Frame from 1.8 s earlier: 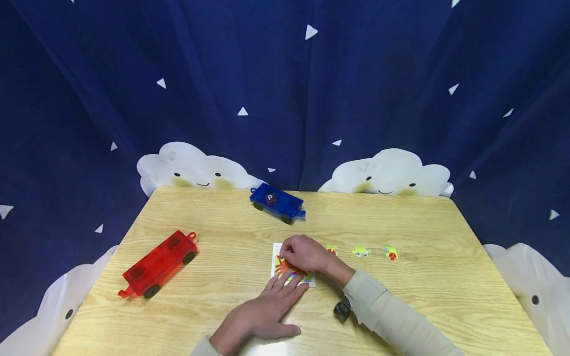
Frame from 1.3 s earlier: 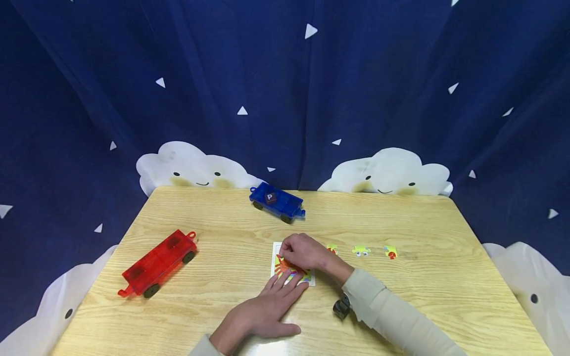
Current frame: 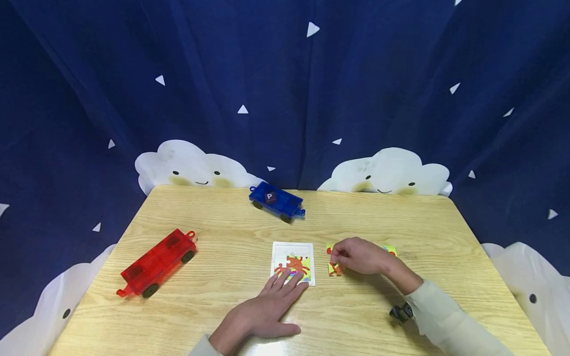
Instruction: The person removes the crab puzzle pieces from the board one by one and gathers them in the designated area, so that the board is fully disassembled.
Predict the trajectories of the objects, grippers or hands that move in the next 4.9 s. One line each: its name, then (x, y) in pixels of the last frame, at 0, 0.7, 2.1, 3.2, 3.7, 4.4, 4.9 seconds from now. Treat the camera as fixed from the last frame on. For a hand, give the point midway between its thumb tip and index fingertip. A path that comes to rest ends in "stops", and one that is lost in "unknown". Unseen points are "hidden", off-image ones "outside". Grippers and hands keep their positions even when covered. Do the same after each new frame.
orange crab body puzzle piece: (295, 263) (295, 263) (294, 263) (294, 262) (295, 263) (295, 261) (304, 254)
right hand: (336, 260) (338, 264) (301, 254) (299, 256) (299, 256) (295, 251) (307, 241)

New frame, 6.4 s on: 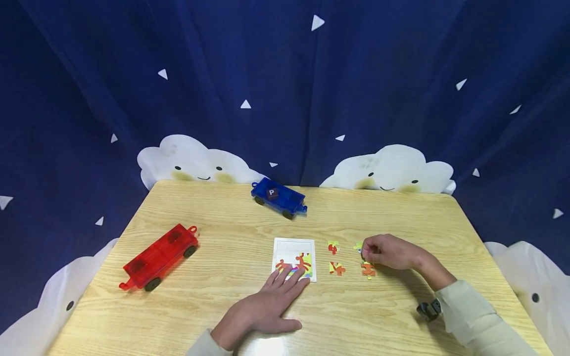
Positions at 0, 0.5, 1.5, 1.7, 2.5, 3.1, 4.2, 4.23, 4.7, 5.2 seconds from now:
yellow-green puzzle piece with red crab arm: (305, 259) (305, 259) (305, 259) (305, 259) (305, 259) (305, 259) (319, 255) (320, 255) (359, 259) (390, 267)
right hand: (367, 257) (367, 256) (319, 250) (309, 252) (305, 251) (304, 251) (318, 247) (320, 247) (357, 250) (386, 257)

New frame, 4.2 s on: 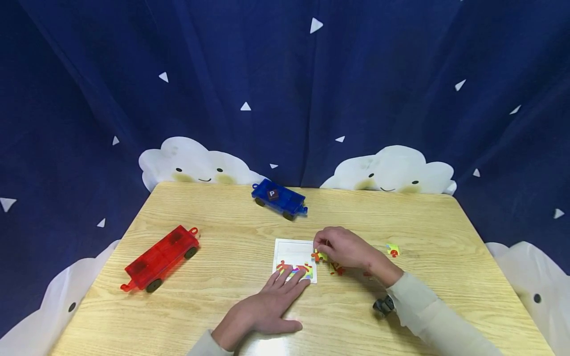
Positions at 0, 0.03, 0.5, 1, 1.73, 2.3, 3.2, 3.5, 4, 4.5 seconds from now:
yellow-green puzzle piece with red crab arm: (319, 256) (321, 256) (359, 260) (390, 267) (395, 271) stops
right hand: (318, 248) (321, 248) (358, 251) (387, 258) (393, 263) (388, 259) (335, 248) (309, 254) (291, 264) (289, 266)

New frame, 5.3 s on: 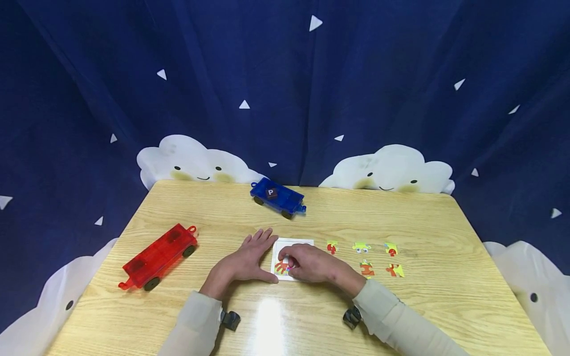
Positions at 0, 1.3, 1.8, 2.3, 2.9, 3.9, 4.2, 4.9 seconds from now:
corner puzzle piece with crab legs and orange tab: (281, 267) (281, 267) (287, 263) (324, 279) (339, 293) stops
right hand: (288, 265) (284, 261) (289, 253) (326, 267) (342, 281) (327, 270) (309, 265) (296, 268)

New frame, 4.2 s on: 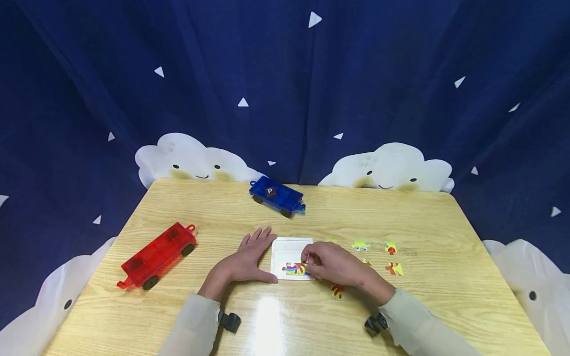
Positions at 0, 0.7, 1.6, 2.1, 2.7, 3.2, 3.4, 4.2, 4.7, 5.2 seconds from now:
rainbow-striped puzzle piece: (291, 269) (290, 269) (290, 269) (291, 268) (291, 268) (291, 269) (291, 270) (317, 266) (358, 282) (371, 292)
right hand: (309, 264) (295, 267) (296, 267) (296, 267) (296, 267) (296, 263) (296, 263) (321, 258) (361, 272) (374, 282)

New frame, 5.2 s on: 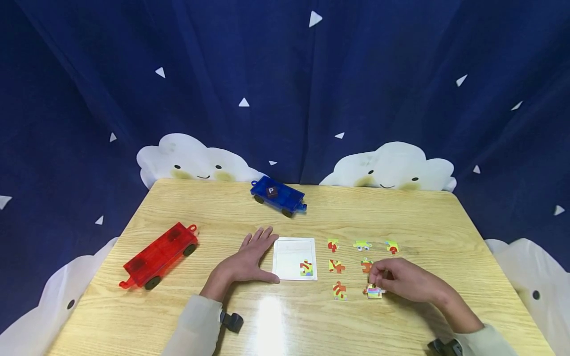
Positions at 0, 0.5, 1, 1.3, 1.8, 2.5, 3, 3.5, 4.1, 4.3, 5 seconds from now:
corner puzzle piece with crab legs and rainbow patch: (306, 268) (306, 268) (306, 268) (306, 268) (306, 268) (306, 267) (307, 269) (309, 267) (354, 276) (375, 280) (401, 289)
right hand: (375, 281) (374, 281) (364, 274) (343, 266) (314, 262) (310, 267) (309, 259) (312, 255) (355, 262) (374, 265) (401, 274)

